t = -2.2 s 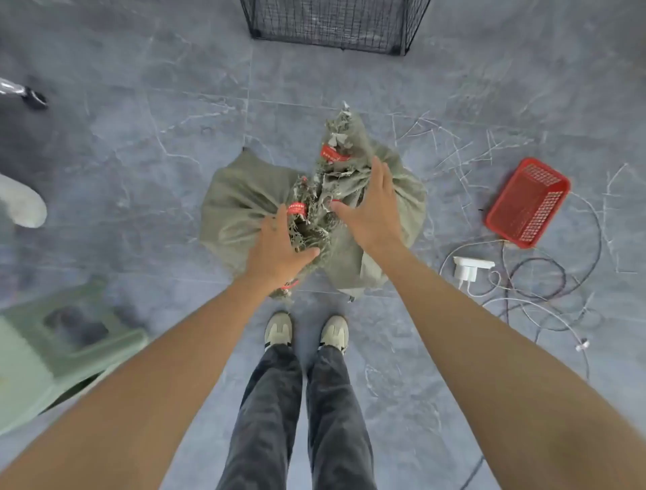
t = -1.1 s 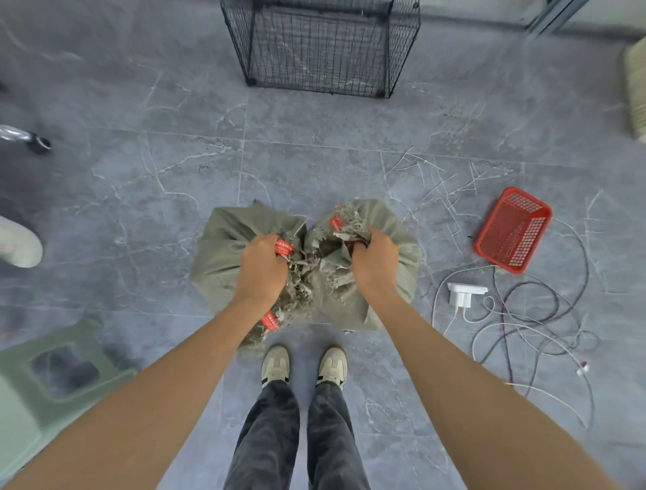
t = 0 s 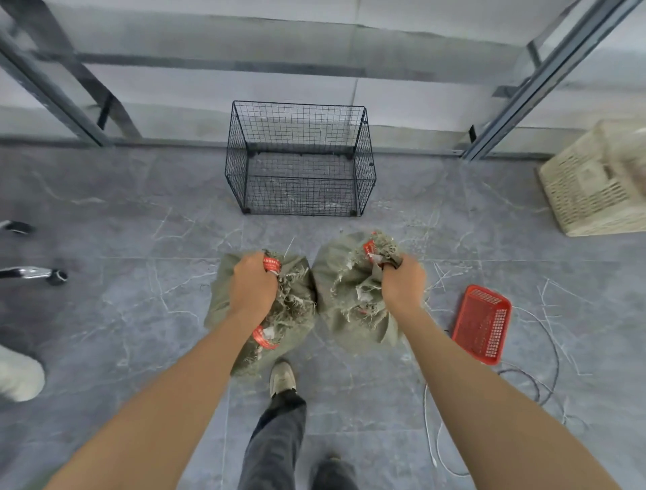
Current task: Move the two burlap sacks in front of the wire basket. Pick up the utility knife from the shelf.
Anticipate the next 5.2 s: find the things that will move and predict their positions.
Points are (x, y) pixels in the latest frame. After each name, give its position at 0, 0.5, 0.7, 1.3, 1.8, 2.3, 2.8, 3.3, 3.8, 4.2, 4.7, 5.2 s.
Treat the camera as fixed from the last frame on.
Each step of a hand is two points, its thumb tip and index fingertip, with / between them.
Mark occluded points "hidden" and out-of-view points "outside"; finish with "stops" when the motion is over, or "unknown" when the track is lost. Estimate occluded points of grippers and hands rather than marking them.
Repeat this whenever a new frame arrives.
green woven sack: (264, 308) (267, 237) (270, 226) (271, 212) (266, 212) (272, 236) (272, 236) (272, 236) (272, 236) hidden hidden hidden
green woven sack: (358, 293) (351, 235) (357, 221) (342, 195) (338, 192) (353, 199) stops
left hand: (261, 271)/(269, 275) (247, 201)/(255, 202) (247, 179)/(250, 178) (276, 177)/(282, 175) (282, 174)/(285, 175) (290, 146)/(288, 144) outside outside outside outside outside outside
right hand: (393, 268)/(387, 270) (381, 207)/(375, 208) (377, 189)/(374, 191) (335, 182)/(330, 181) (327, 174)/(325, 171) (345, 147)/(343, 142) outside outside outside outside outside outside

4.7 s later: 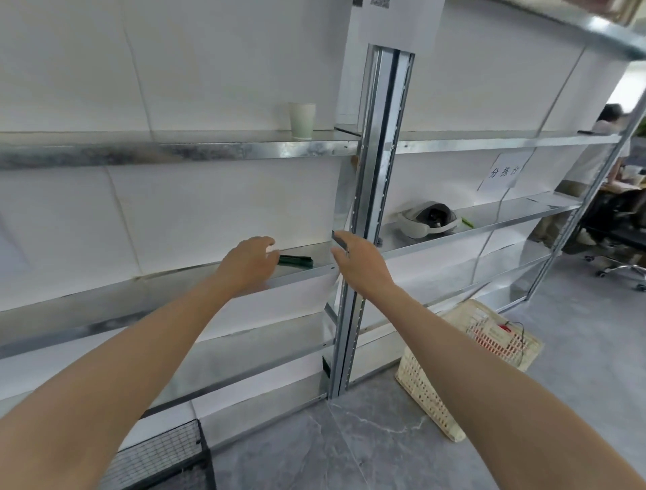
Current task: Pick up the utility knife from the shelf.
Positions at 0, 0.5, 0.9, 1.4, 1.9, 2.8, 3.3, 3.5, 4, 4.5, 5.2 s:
green and black utility knife: (294, 262) (294, 262) (294, 262) (288, 260) (285, 252) (277, 244) (275, 236) (272, 234) (253, 233) (214, 240) (107, 369)
left hand: (276, 248)/(272, 239) (262, 230)/(257, 225) (264, 233)/(256, 230) (260, 250)/(252, 249) (249, 251)/(241, 251) (233, 235)/(225, 233) (230, 236)/(220, 234) (226, 237)/(217, 236) (207, 245)/(196, 242) (170, 273)/(148, 271) outside
right hand: (335, 245)/(336, 231) (321, 225)/(320, 218) (310, 228)/(307, 226) (299, 258)/(298, 255) (297, 256)/(293, 252) (281, 242)/(276, 246) (277, 231)/(280, 239) (276, 237)/(279, 234) (260, 233)/(258, 236) (225, 243)/(230, 243) (138, 363)/(141, 359)

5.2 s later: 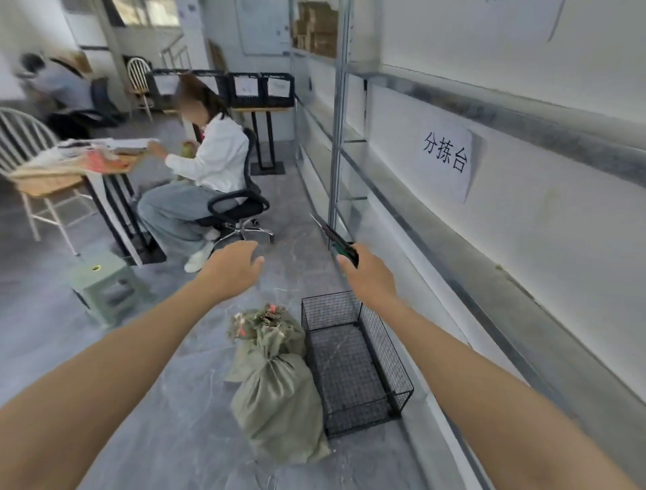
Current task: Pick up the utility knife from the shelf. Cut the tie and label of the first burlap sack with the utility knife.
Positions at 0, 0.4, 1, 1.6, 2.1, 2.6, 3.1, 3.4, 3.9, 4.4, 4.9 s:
green and black utility knife: (341, 245) (231, 228) (104, 212) (106, 185) (163, 180) (206, 187) (208, 247) (220, 298) (239, 359) (265, 377) (269, 369)
left hand: (261, 256)/(253, 248) (143, 244)/(142, 240) (12, 239)/(14, 236) (36, 195)/(36, 196) (102, 184)/(105, 184) (163, 179)/(173, 175) (193, 228)/(208, 225) (200, 265)/(213, 266) (215, 328)/(210, 327) (253, 360)/(263, 357) (265, 362)/(269, 353)
right hand: (340, 255)/(348, 258) (230, 235)/(240, 242) (101, 219)/(117, 223) (105, 190)/(115, 195) (160, 185)/(167, 191) (200, 191)/(207, 197) (201, 248)/(204, 257) (209, 299)/(216, 309) (231, 358)/(233, 366) (260, 375)/(262, 380) (267, 366)/(267, 370)

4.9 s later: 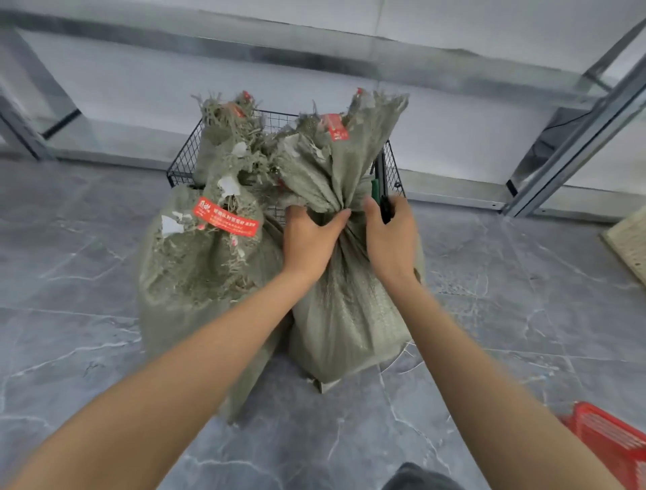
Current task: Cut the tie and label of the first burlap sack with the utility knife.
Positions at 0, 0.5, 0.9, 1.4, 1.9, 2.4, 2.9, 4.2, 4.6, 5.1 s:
green and black utility knife: (382, 194) (377, 207) (384, 241) (381, 263) (374, 268) (366, 268) (352, 270) (335, 284) (331, 284) (329, 284)
left hand: (347, 208)/(316, 209) (345, 197)/(331, 201) (334, 207)/(326, 214) (319, 227)/(318, 225) (319, 225)/(316, 224) (319, 226)/(321, 230) (314, 219)/(313, 223) (300, 231)/(312, 250) (302, 239)/(314, 253) (302, 243)/(315, 255)
right hand: (369, 197)/(375, 204) (368, 211)/(363, 219) (377, 239)/(374, 240) (375, 271)/(380, 275) (372, 280)/(383, 277) (362, 276)/(368, 278) (354, 270)/(356, 295) (334, 261)/(326, 301) (334, 261)/(324, 304) (332, 259)/(321, 307)

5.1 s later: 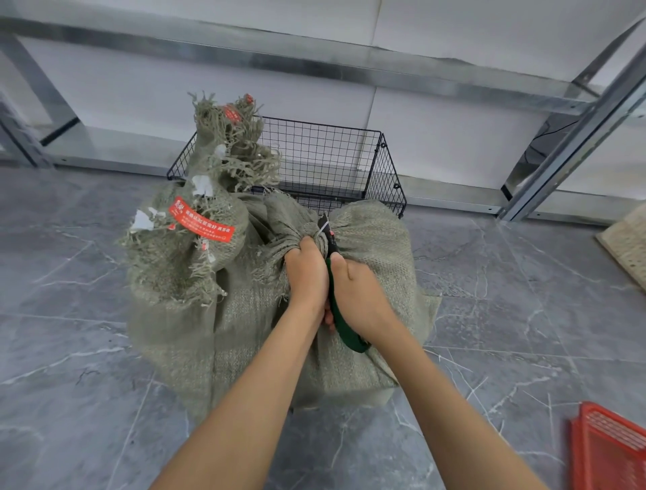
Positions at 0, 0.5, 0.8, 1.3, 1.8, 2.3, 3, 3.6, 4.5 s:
green and black utility knife: (334, 278) (337, 253) (340, 256) (337, 243) (339, 239) (348, 238) (364, 258) (357, 238) (363, 235)
left hand: (306, 239)/(319, 251) (304, 222)/(311, 236) (303, 221)/(309, 233) (318, 225)/(334, 233) (310, 233)/(328, 248) (315, 216)/(330, 239) (315, 211)/(322, 237) (321, 211)/(329, 237) (331, 209)/(328, 234)
right hand: (337, 252)/(327, 301) (331, 256)/(339, 277) (331, 261)/(341, 280) (334, 244)/(337, 274) (335, 239)/(333, 267) (343, 236)/(345, 263) (348, 254)/(354, 272) (340, 241)/(339, 241) (343, 232)/(342, 240)

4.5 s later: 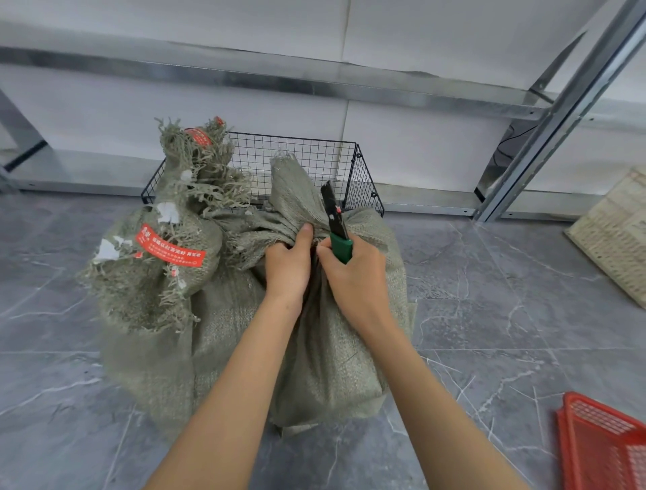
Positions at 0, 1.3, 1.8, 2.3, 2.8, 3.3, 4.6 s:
green woven sack: (331, 323) (331, 323) (331, 323) (331, 323) (331, 323) (346, 301) (338, 319)
green and black utility knife: (340, 245) (471, 273) (499, 326) (462, 365) (448, 371) (439, 272) (371, 237)
white zip tie: hidden (413, 270) (449, 318) (429, 372) (417, 400) (417, 400) hidden
left hand: (308, 221)/(307, 246) (386, 283)/(365, 267) (382, 306)/(372, 295) (383, 315)/(369, 303) (382, 319)/(368, 306) (382, 306)/(368, 292) (309, 234)/(309, 229)
right hand: (320, 243)/(320, 252) (443, 266)/(440, 273) (476, 317)/(475, 322) (449, 362)/(448, 370) (435, 373)/(434, 376) (420, 270)/(415, 274) (345, 242)/(343, 236)

